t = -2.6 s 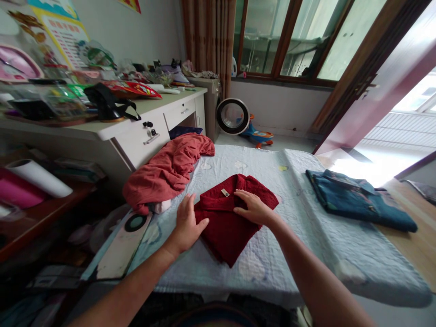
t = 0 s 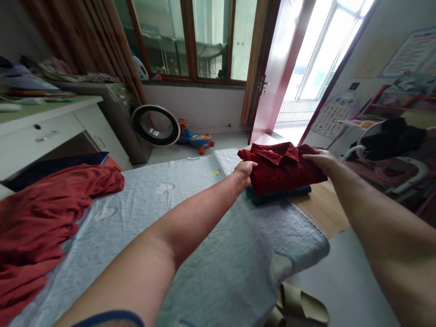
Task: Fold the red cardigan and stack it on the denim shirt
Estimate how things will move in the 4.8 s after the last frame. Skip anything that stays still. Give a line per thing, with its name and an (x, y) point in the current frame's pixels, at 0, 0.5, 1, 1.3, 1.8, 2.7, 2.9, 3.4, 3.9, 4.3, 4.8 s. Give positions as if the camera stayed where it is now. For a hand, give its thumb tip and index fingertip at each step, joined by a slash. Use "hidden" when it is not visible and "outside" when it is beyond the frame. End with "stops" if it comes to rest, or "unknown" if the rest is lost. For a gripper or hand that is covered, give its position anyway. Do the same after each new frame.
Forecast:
dark red collared cardigan: (281, 167) (278, 174) (280, 176) (280, 176) (267, 178) stops
left hand: (260, 165)/(260, 159) (262, 173)/(260, 170) (264, 174)/(257, 159) (272, 188)/(270, 175) (267, 193)/(265, 180) (139, 243)/(142, 229) (139, 244)/(141, 230) (138, 245)/(139, 231) stops

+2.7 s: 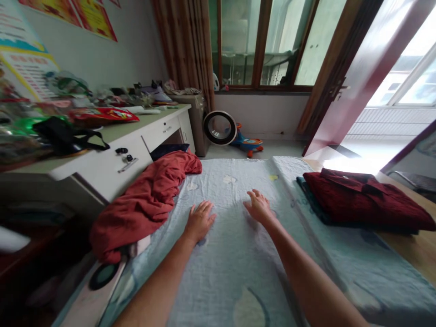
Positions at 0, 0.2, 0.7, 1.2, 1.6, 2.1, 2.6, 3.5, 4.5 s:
left hand: (214, 215)/(215, 206) (214, 216)/(215, 207) (214, 217)/(213, 206) (213, 217)/(213, 207) (213, 217)/(213, 207) (213, 217)/(213, 207) (165, 209)/(169, 199) (165, 204)/(169, 202) (138, 210)/(148, 206)
right hand: (246, 202)/(248, 193) (242, 205)/(243, 198) (241, 205)/(243, 198) (241, 205)/(243, 198) (240, 205)/(243, 198) (240, 205)/(243, 198) (240, 205)/(243, 199) (237, 207)/(235, 201) (237, 206)/(236, 200)

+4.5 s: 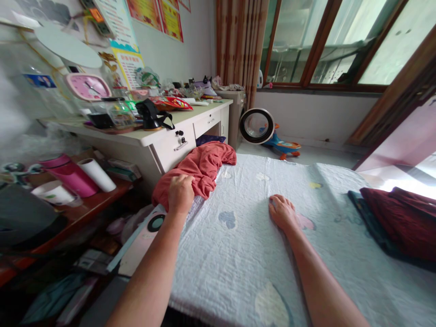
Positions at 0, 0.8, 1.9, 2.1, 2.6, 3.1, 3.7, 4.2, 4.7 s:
coral red garment: (194, 171) (192, 177) (201, 171) (209, 171) (210, 167) (207, 165) (214, 170) (227, 172) (248, 181)
pink patterned garment: (188, 207) (188, 207) (188, 207) (188, 207) (188, 207) (188, 207) (192, 169) (197, 171) (196, 173)
left hand: (189, 182)/(195, 181) (220, 195)/(227, 194) (197, 172)/(202, 172) (220, 187)/(222, 190) (228, 193)/(228, 194) (227, 197)/(230, 189) (203, 185)/(206, 177) (209, 186)/(196, 174) unknown
right hand: (271, 204)/(269, 198) (270, 204)/(269, 198) (270, 204)/(269, 198) (270, 204)/(269, 199) (264, 203)/(262, 199) (211, 175)/(210, 171) (232, 174)/(231, 174) (253, 172)/(254, 170) (293, 180)/(293, 178)

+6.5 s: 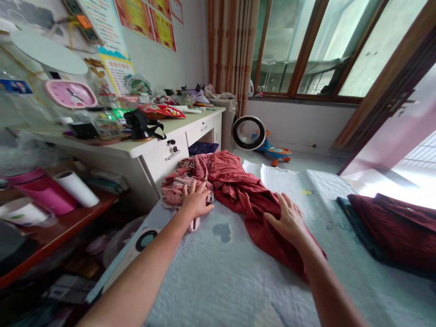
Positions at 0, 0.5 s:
left hand: (210, 206)/(211, 192) (198, 198)/(206, 192)
right hand: (267, 214)/(274, 196) (261, 217)/(260, 205)

